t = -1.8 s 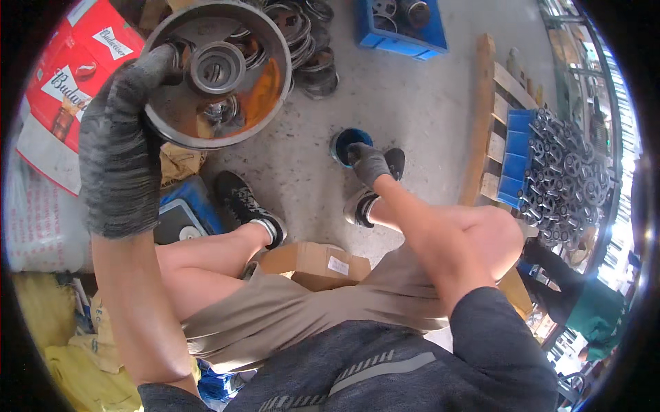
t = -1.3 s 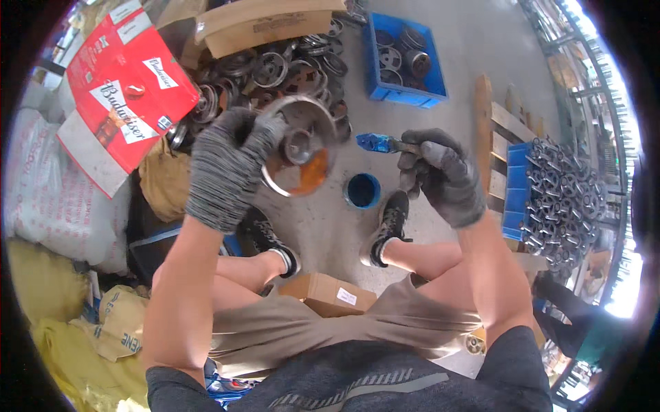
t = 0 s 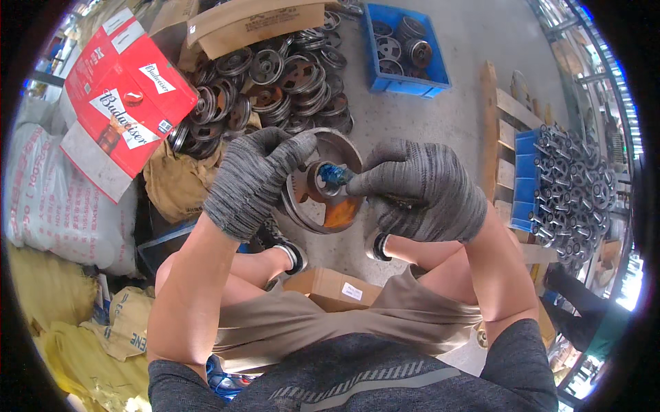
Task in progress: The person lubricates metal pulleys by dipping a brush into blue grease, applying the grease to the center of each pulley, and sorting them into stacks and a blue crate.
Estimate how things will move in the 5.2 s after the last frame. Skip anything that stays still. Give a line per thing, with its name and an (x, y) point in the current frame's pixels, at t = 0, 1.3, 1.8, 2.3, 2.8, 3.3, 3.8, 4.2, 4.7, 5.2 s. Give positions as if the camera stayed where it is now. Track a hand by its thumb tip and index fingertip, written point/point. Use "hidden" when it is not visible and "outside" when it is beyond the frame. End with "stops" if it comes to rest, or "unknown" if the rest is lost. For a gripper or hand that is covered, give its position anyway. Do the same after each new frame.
grease brush with blue tip: (349, 178) (361, 180) (452, 108) (465, 111) (449, 117) (438, 98) (412, 136) (390, 133) (384, 132) (445, 96)
metal pulley with orange rust patch: (323, 180) (327, 168) (329, 189) (430, 68) stops
grooved metal pulley with cutouts: hidden hidden (283, 149) (283, 149) (279, 148) (277, 133) (349, 120) (384, 137) (382, 141) (359, 152)
left hand: (307, 146)/(303, 155) (320, 163)/(306, 147) (323, 173)/(315, 180) (296, 114)/(282, 110) (284, 144)/(274, 139) (267, 140)/(261, 136) (301, 118)/(282, 124) (334, 159)/(304, 144) (328, 157)/(299, 154) (317, 147)/(295, 147)
right hand: (381, 206)/(357, 187) (395, 195)/(376, 190) (465, 125)/(455, 113) (484, 121)/(474, 113) (470, 130)/(463, 116) (467, 94)/(436, 92) (448, 131)/(417, 123) (419, 115)/(390, 125) (420, 108)/(389, 117) (491, 92)/(457, 91)

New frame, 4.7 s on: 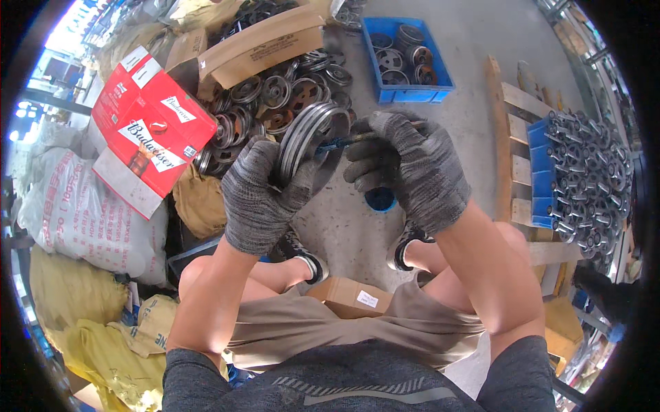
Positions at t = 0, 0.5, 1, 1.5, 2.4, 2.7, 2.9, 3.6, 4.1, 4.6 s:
grease brush with blue tip: (353, 140) (400, 96) (353, 142) (366, 171) (351, 180) (415, 123) (448, 93) (461, 97) (443, 116) (393, 181)
grooved metal pulley with cutouts: (312, 146) (313, 161) (313, 144) (314, 167) (319, 167) (306, 152) (334, 177) (391, 77) stops
left hand: (310, 167)/(285, 167) (306, 160)/(290, 162) (282, 140)/(292, 144) (273, 146)/(281, 161) (307, 184)/(295, 174) (272, 153)/(276, 147) (315, 164)/(321, 169) (310, 112)/(299, 99) (286, 103)/(278, 97) (212, 132)/(238, 117)
right hand: (380, 112)/(359, 125) (442, 81)/(415, 89) (354, 150)/(353, 140) (392, 188)/(377, 176) (386, 168)/(366, 170) (457, 122)/(430, 117) (474, 95)/(455, 90) (484, 99)/(471, 98) (451, 127)/(440, 115) (397, 183)/(390, 178)

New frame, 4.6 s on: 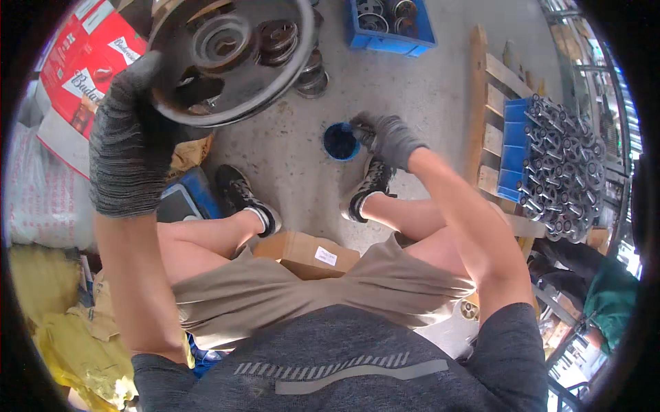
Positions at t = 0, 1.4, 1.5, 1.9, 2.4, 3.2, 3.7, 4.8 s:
grease brush with blue tip: (359, 129) (344, 81) (340, 81) (323, 94) (313, 116) (408, 72) (449, 53) (331, 56)
dark gray metal pulley: (229, 49) (262, 83) (269, 81) (281, 98) (282, 123) (285, 100) (404, 19) hidden
rusty brown metal pulley: hidden hidden hidden hidden hidden (273, 18) (273, 18) (241, 57)
left hand: (143, 62)/(182, 43) (230, 80)/(230, 69) (234, 79)/(234, 68) (232, 76)/(249, 76) (256, 95)/(257, 93) (246, 93)/(247, 77) (373, 17)/(370, 20) (209, 60)/(216, 57)
right hand: (364, 132)/(356, 125) (383, 76)/(358, 73) (377, 74)/(351, 71) (361, 80)/(339, 79) (346, 144)/(326, 118) (449, 69)/(420, 63) (486, 55)/(461, 49) (366, 45)/(342, 48)

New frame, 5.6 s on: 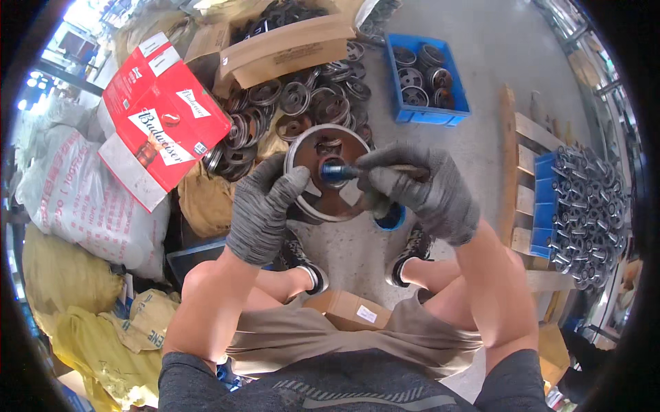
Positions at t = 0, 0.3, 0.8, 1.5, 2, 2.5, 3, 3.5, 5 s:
grease brush with blue tip: (359, 172) (368, 186) (361, 201) (374, 182) (370, 209) (478, 132) (472, 134) (456, 139) (394, 213)
rusty brown metal pulley: (330, 172) (324, 181) (340, 195) (341, 181) (343, 197) (339, 214) (418, 75) stops
gray metal pulley: hidden hidden hidden hidden hidden hidden hidden (235, 141) (250, 178)
left hand: (303, 170)/(306, 161) (290, 166)/(304, 164) (328, 192)/(320, 182) (314, 181)/(316, 166) (324, 191)/(320, 173) (338, 201)/(334, 204) (336, 123)/(324, 121) (250, 147)/(237, 135) (221, 176)/(220, 136)
right hand: (379, 172)/(367, 169) (393, 204)/(377, 187) (384, 221)/(371, 208) (387, 185)/(377, 176) (397, 214)/(385, 206) (482, 139)/(477, 131) (490, 140)/(480, 135) (470, 148)/(466, 141) (393, 214)/(392, 206)

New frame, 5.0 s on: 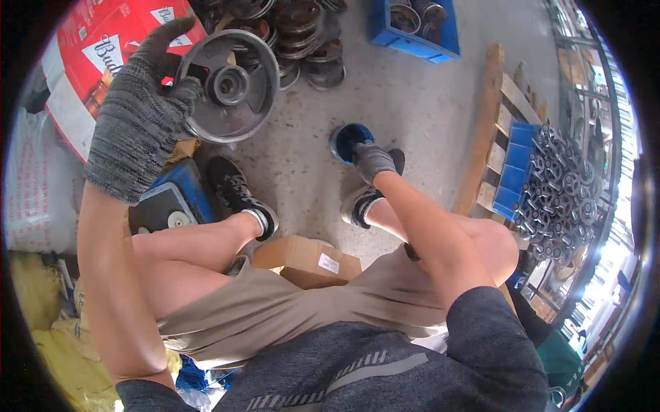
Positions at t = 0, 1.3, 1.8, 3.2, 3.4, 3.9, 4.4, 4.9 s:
grease brush with blue tip: (357, 152) (431, 127) (421, 124) (456, 153) (457, 177) (422, 187) (424, 153) (418, 147)
red Budweiser cardboard box: (103, 57) (103, 57) (103, 57) (103, 57) (103, 57) (103, 57) (143, 45) (68, 59)
gray metal pulley: (227, 85) (372, 103) (370, 121) (314, 127) (341, 114) hidden hidden hidden
left hand: (184, 82)/(196, 24) (337, 81)/(327, 38) (339, 102)/(336, 55) (310, 104)/(311, 75) (352, 84)/(338, 68) (227, 110)/(221, 103) (182, 99)/(188, 96) (81, 114)/(95, 108)
right hand: (356, 153)/(354, 145) (479, 127)/(447, 113) (436, 166)/(435, 139) (477, 164)/(465, 149) (478, 186)/(466, 174) (443, 209)/(436, 193) (420, 151)/(420, 143) (425, 154)/(422, 144)

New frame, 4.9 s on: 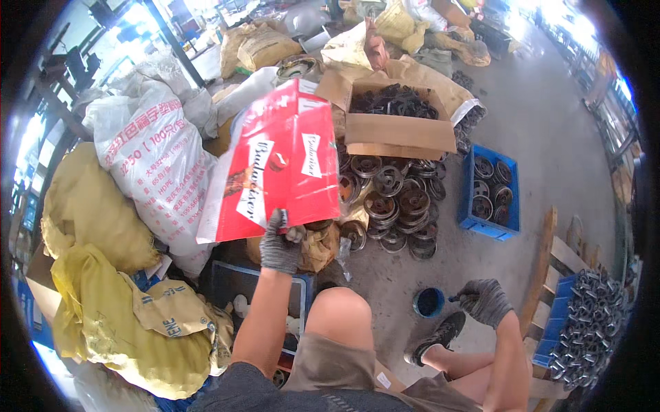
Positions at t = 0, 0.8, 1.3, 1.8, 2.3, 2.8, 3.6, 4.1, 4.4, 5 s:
grease brush with blue tip: (459, 298) (450, 302) (446, 305) (449, 305) (458, 292) (433, 302) (472, 264) (470, 262) (462, 271) (455, 283)
red Budweiser cardboard box: (273, 165) (251, 99) (265, 121) stops
gray metal pulley: hidden (317, 214) (317, 214) (324, 217) (357, 218) (442, 242) (419, 231) (451, 254) (450, 266) (445, 282)
left hand: (275, 209)/(284, 211) (252, 137)/(252, 135) (295, 184)/(296, 177) (330, 212)/(332, 204) (345, 201)/(348, 193) (405, 223)/(410, 213) (399, 222)/(396, 208) (434, 249)/(428, 232) (435, 252)/(432, 241) (438, 267)/(431, 258)
right hand: (462, 302)/(462, 296) (457, 307)/(455, 301) (459, 310)/(457, 306) (457, 308)/(451, 304) (462, 298)/(458, 290) (431, 306)/(432, 305) (487, 264)/(477, 262) (488, 267)/(475, 259) (487, 269)/(474, 264) (466, 309)/(460, 292)

